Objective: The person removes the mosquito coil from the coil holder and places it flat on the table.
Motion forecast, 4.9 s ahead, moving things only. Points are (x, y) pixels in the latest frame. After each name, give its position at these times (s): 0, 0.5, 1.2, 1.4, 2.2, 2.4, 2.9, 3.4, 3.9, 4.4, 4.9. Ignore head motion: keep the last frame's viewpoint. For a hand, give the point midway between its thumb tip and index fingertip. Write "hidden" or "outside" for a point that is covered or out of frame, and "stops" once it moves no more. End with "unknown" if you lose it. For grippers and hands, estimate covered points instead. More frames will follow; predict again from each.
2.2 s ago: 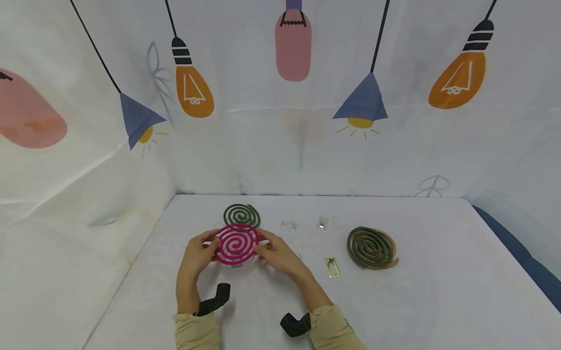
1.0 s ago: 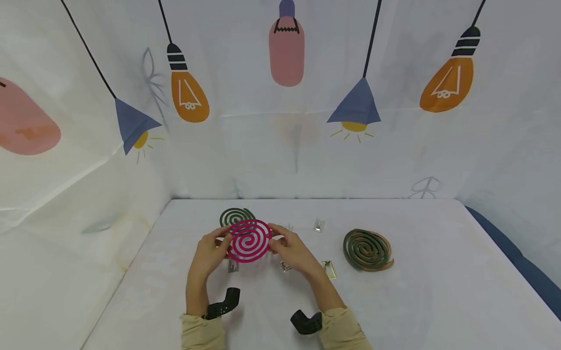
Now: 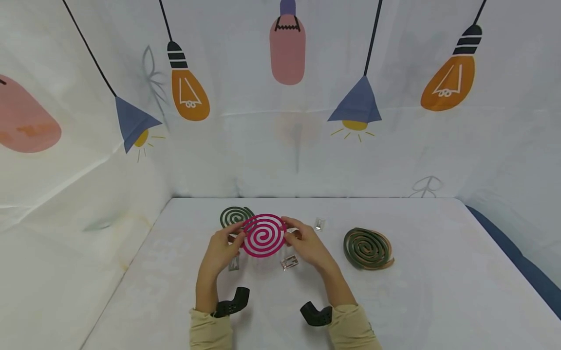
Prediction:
pink mosquito coil: (263, 235) (270, 234) (284, 232) (287, 232) (297, 231) (299, 232) (302, 232) (305, 231) (307, 232) (309, 232) (312, 232)
left hand: (245, 231) (252, 231) (265, 231) (269, 231) (278, 231) (280, 231) (283, 232) (286, 232) (288, 232) (290, 233) (293, 233)
right hand: (283, 229) (290, 226) (303, 223) (306, 223) (317, 222) (318, 222) (321, 221) (324, 221) (327, 221) (329, 221) (332, 220)

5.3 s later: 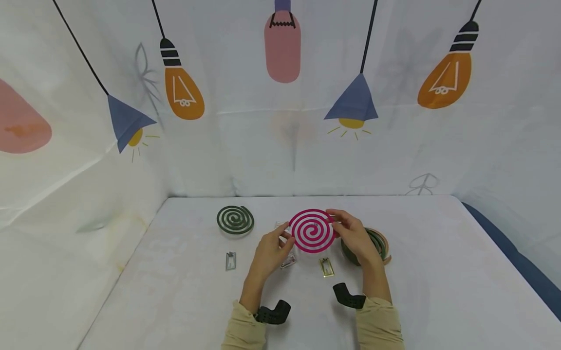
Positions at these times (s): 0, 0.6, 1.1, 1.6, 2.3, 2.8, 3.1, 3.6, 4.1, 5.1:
pink mosquito coil: (312, 230) (314, 230) (319, 230) (321, 230) (328, 231) (332, 233) (335, 232) (339, 232) (344, 234) (355, 236)
left hand: (293, 233) (296, 233) (299, 233) (303, 233) (310, 235) (313, 237) (318, 238) (321, 237) (326, 238) (338, 240)
right hand: (331, 219) (333, 219) (338, 219) (341, 220) (348, 219) (351, 221) (355, 221) (359, 220) (364, 221) (376, 225)

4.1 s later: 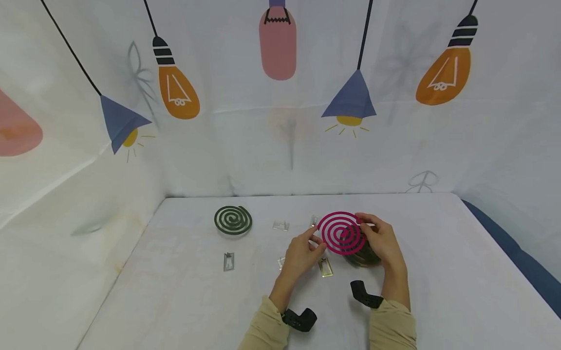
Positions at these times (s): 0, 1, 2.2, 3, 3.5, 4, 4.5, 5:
pink mosquito coil: (342, 233) (353, 236) (359, 241) stops
left hand: (324, 238) (336, 239) (341, 245) (341, 245) (337, 242) (323, 232) (311, 224) (298, 217)
right hand: (363, 220) (374, 224) (373, 229) (372, 229) (372, 224) (365, 218) (353, 214) (348, 214)

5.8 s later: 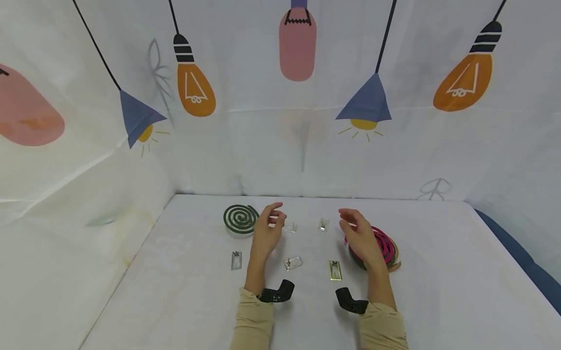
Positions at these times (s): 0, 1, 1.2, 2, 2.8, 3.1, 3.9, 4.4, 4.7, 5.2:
left hand: (285, 211) (229, 206) (215, 210) (207, 221) (221, 223) (222, 224) (220, 226) (221, 224) (221, 222) (227, 219)
right hand: (343, 218) (306, 221) (296, 222) (264, 225) (254, 228) (254, 228) (260, 222) (258, 220) (258, 220) (265, 216)

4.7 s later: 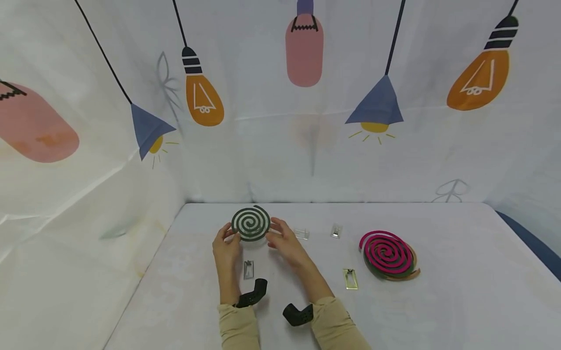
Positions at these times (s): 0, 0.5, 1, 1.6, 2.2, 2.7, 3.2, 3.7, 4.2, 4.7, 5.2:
green mosquito coil: (251, 223) (256, 220) (263, 217) (266, 217) (274, 217) (281, 218) (285, 218) (289, 219) (294, 218) (298, 217) (300, 218)
left hand: (232, 231) (237, 227) (246, 224) (249, 223) (257, 222) (263, 219) (267, 220) (272, 221) (275, 220) (279, 219) (281, 220)
right hand: (269, 228) (276, 224) (280, 220) (285, 220) (295, 220) (302, 221) (304, 217) (309, 216) (316, 214) (321, 213) (323, 213)

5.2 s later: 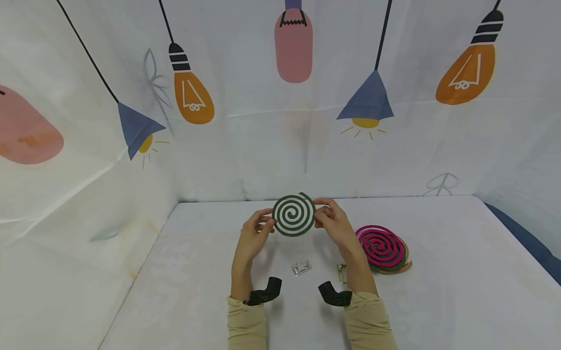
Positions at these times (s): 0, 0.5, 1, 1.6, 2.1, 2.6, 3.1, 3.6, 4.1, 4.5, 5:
green mosquito coil: (293, 215) (296, 215) (299, 216) (300, 216) (303, 215) (309, 215) (313, 215) (316, 216) (325, 218) (334, 220) (340, 221)
left hand: (273, 217) (276, 217) (279, 221) (280, 221) (284, 221) (289, 221) (293, 222) (296, 223) (305, 224) (315, 225) (320, 225)
right hand: (316, 209) (319, 209) (322, 209) (322, 209) (327, 208) (332, 207) (335, 206) (338, 207) (349, 211) (360, 214) (364, 215)

